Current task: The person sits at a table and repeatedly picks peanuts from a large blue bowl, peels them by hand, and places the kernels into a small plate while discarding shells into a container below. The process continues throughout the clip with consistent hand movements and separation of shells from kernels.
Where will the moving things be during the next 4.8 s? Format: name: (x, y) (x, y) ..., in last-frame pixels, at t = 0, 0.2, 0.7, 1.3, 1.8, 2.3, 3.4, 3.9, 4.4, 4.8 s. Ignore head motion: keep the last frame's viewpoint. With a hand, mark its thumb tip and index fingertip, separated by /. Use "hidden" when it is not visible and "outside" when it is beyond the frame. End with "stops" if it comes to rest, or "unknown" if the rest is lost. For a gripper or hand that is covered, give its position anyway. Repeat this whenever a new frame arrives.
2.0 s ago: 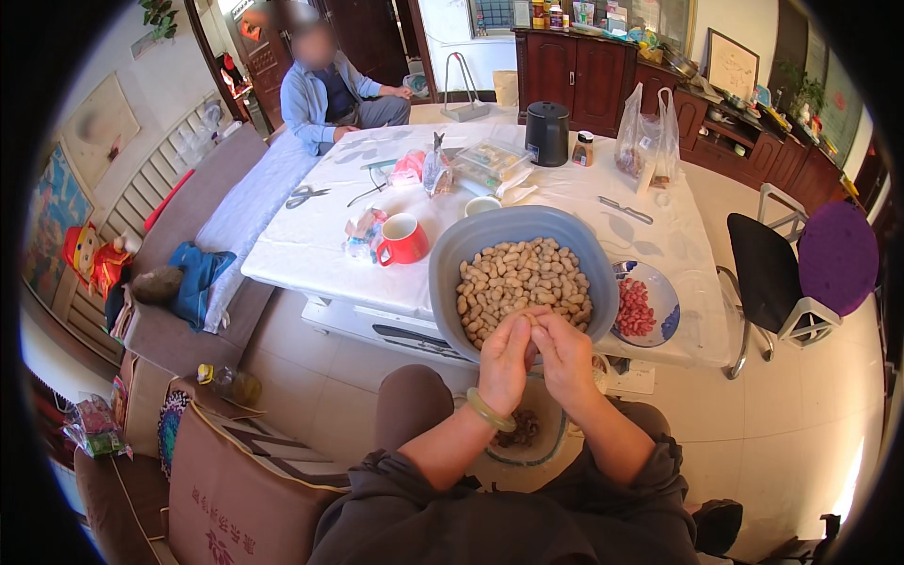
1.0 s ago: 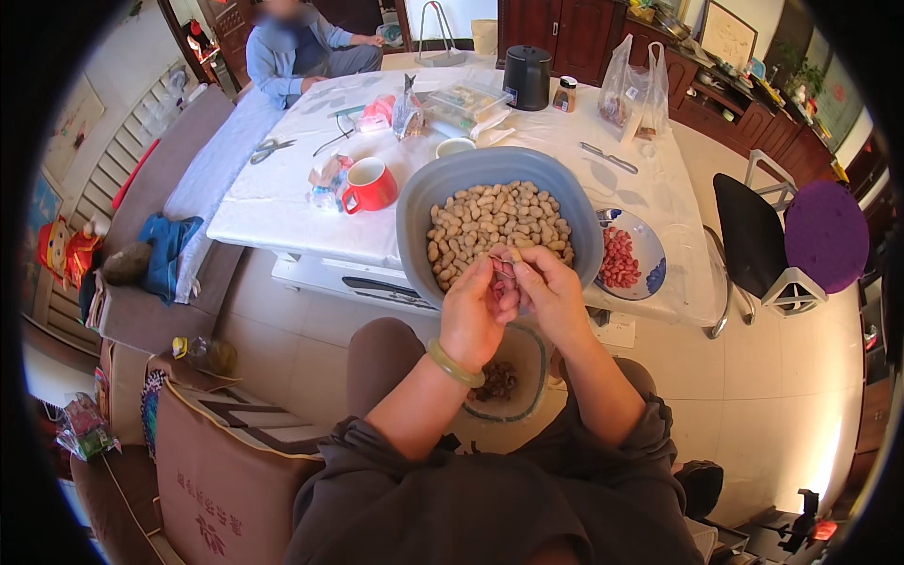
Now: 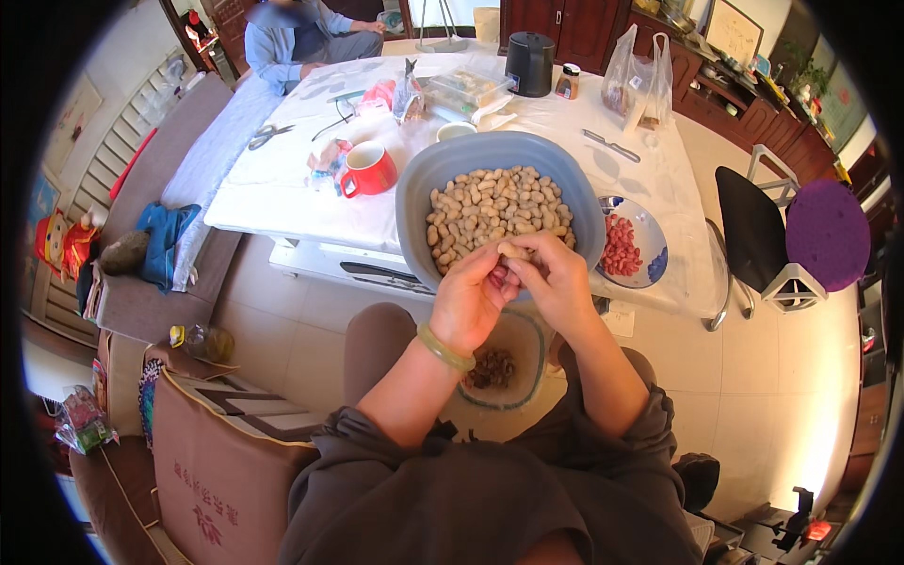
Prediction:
tan peanut pod: (511, 250) (523, 246) (516, 309) hidden hidden hidden hidden hidden hidden hidden
tan peanut pod: hidden hidden hidden hidden (493, 251) (510, 213) (502, 244) (501, 248) (509, 257) (509, 257)
handful of red peanut kernels: (499, 275) (484, 270) (440, 255) (438, 259) (436, 259) hidden hidden hidden hidden hidden
left hand: (489, 243)/(511, 244) (472, 240)/(496, 245) (433, 220)/(451, 234) (434, 231)/(452, 237) (433, 231)/(449, 238) (476, 239)/(492, 246) (494, 247)/(497, 235) (493, 251)/(492, 243) (501, 259)/(503, 254) (503, 257)/(503, 255)
right hand: (513, 263)/(514, 245) (523, 259)/(525, 242) (525, 317)/(519, 300) (506, 269)/(505, 267) (513, 254)/(501, 252) (530, 236)/(512, 219) (512, 252)/(513, 241) (510, 259)/(511, 251) (510, 267)/(513, 266) (508, 266)/(514, 267)

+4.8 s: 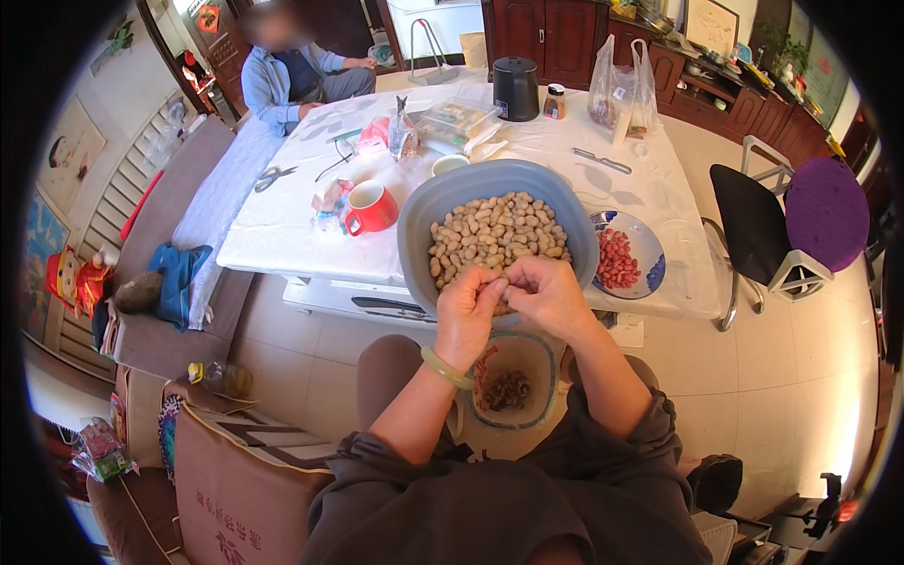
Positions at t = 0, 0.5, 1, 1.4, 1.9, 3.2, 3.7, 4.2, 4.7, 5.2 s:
tan peanut pod: (506, 282) (502, 276) (497, 275) (499, 275) (497, 274) (521, 330) hidden hidden hidden hidden
handful of red peanut kernels: hidden hidden hidden (495, 294) (491, 295) (449, 289) (441, 291) (439, 291) hidden hidden
left hand: (501, 282)/(501, 281) (495, 282)/(501, 274) (491, 275)/(505, 266) (479, 269)/(498, 263) (477, 267)/(497, 263) (429, 261)/(456, 265) (422, 260)/(447, 264) (424, 263)/(445, 265) (473, 275)/(483, 271) (491, 283)/(494, 273)
right hand: (505, 290)/(512, 291) (502, 282)/(507, 286) (498, 281)/(500, 285) (505, 275)/(503, 280) (504, 279)/(499, 272) (538, 327)/(528, 321) (503, 302)/(498, 303) (498, 300)/(490, 299) (505, 280)/(502, 268) (506, 274)/(500, 270)

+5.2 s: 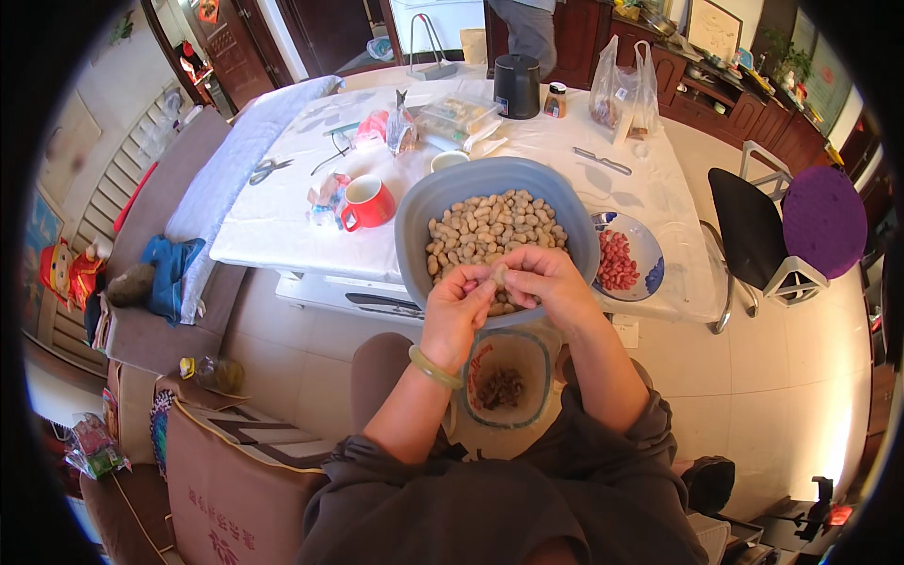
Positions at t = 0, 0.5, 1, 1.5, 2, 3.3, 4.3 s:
tan peanut pod: (499, 274) (502, 283) (507, 284) (511, 288) (507, 280) (504, 267) (508, 278)
left hand: (491, 283)/(494, 273) (502, 293)/(499, 285) (506, 295)/(504, 291) (509, 297)/(506, 294) (505, 290)/(504, 287) (499, 280)/(502, 275) (506, 289)/(508, 292)
right hand: (507, 274)/(500, 270) (518, 280)/(509, 277) (520, 278)/(513, 279) (521, 280)/(523, 284) (520, 273)/(518, 279) (509, 273)/(501, 264) (517, 276)/(512, 282)

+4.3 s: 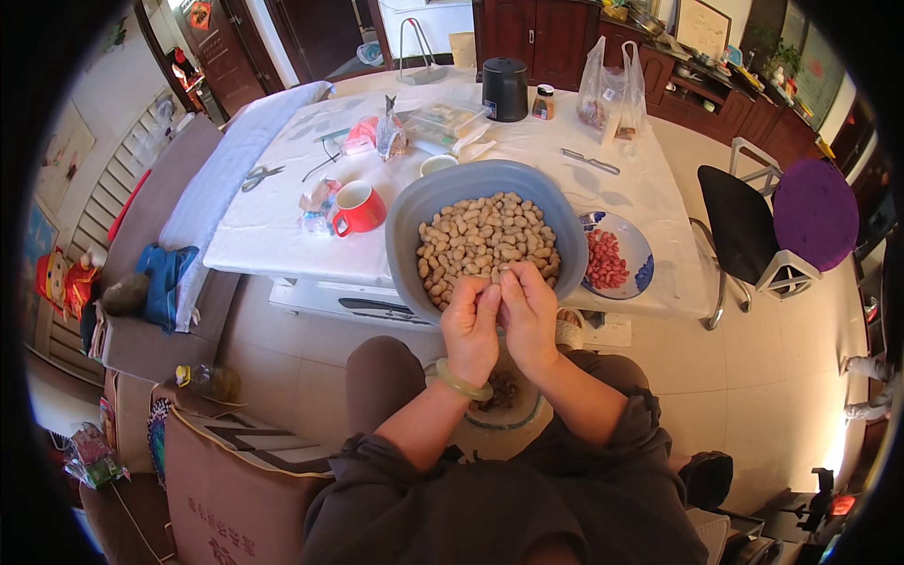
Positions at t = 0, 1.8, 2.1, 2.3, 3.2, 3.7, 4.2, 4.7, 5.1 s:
tan peanut pod: (497, 278) (478, 277) (476, 275) (487, 271) (484, 281) (492, 272) (484, 275) stops
left hand: (495, 289)/(497, 292) (459, 266)/(477, 275) (459, 264)/(478, 266) (462, 266)/(483, 271) (494, 285)/(496, 286) (481, 280)/(485, 279) (472, 281)/(477, 276) (473, 276)/(485, 270) (477, 277)/(493, 266)
right hand: (505, 276)/(501, 283) (489, 280)/(487, 273) (493, 277)/(487, 272) (503, 268)/(496, 265) (492, 274)/(496, 270) (509, 262)/(502, 267) (491, 283)/(486, 268) (486, 288)/(486, 279) (486, 289)/(485, 282)

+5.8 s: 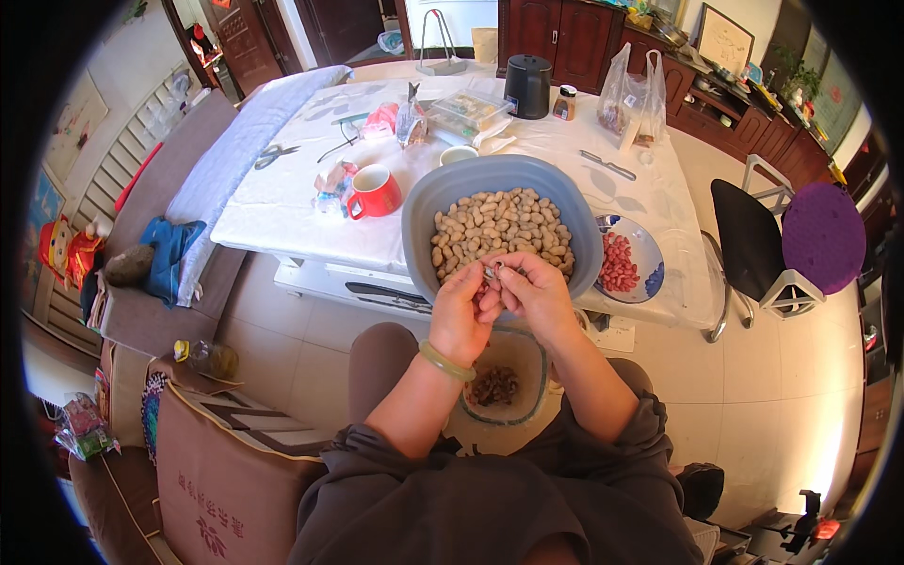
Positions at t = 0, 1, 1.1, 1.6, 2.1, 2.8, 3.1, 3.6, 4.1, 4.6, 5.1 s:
tan peanut pod: (492, 271) (499, 276) (505, 274) (529, 290) (511, 347) hidden hidden hidden hidden hidden hidden
handful of red peanut kernels: (483, 292) hidden hidden (478, 294) (475, 287) (552, 266) (604, 246) (622, 251) (627, 262) hidden hidden
left hand: (475, 262)/(498, 258) (486, 262)/(505, 256) (490, 264)/(509, 258) (465, 255)/(497, 263) (441, 253)/(484, 251) (521, 224)/(565, 233) (578, 205)/(615, 220) (601, 215)/(619, 229) (609, 211)/(615, 222) (522, 234)/(528, 224) (507, 272)/(506, 258)
right hand: (503, 272)/(493, 266) (505, 276)/(500, 273) (505, 280)/(501, 277) (521, 303)/(522, 296) (525, 339)/(514, 327) (635, 241)/(625, 241) (677, 246)/(667, 241) (684, 251)/(674, 245) (683, 247)/(672, 242) (627, 242)/(619, 241) (593, 245)/(587, 243)

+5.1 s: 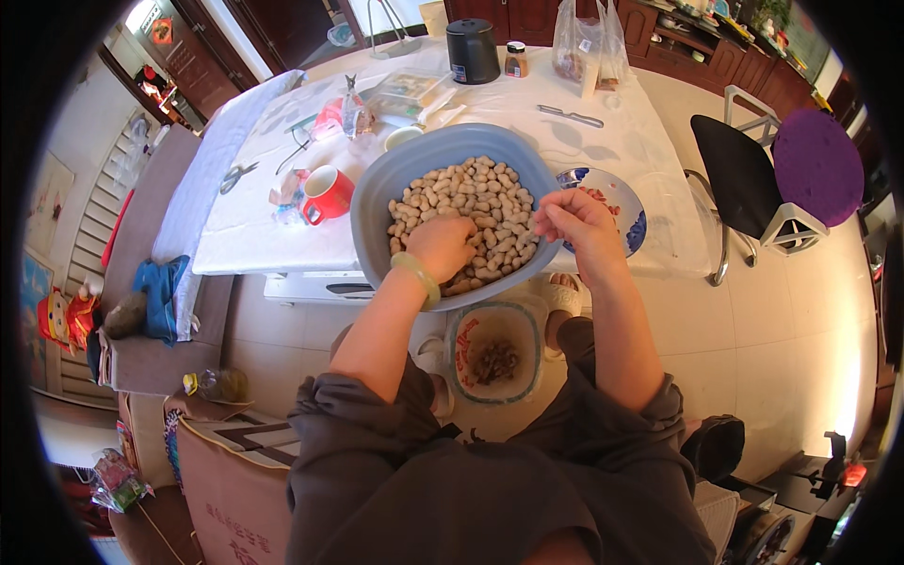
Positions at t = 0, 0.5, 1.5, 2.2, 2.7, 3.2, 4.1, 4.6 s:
tan peanut pod: hidden hidden (472, 244) (467, 249) (463, 243) (464, 242) (456, 268) (466, 302)
left hand: (469, 249)/(467, 235) (472, 237)/(469, 230) (464, 250)/(473, 227) (458, 254)/(470, 239) (453, 245)/(469, 236) (445, 245)/(457, 229) (454, 253)/(464, 238) (431, 251)/(438, 237)
right hand: (550, 207)/(543, 205) (536, 216)/(529, 212) (484, 249)/(477, 240) (473, 266)/(473, 248) (474, 256)/(471, 244) (473, 251)/(470, 240) (468, 272)/(457, 256) (479, 311)/(468, 294)

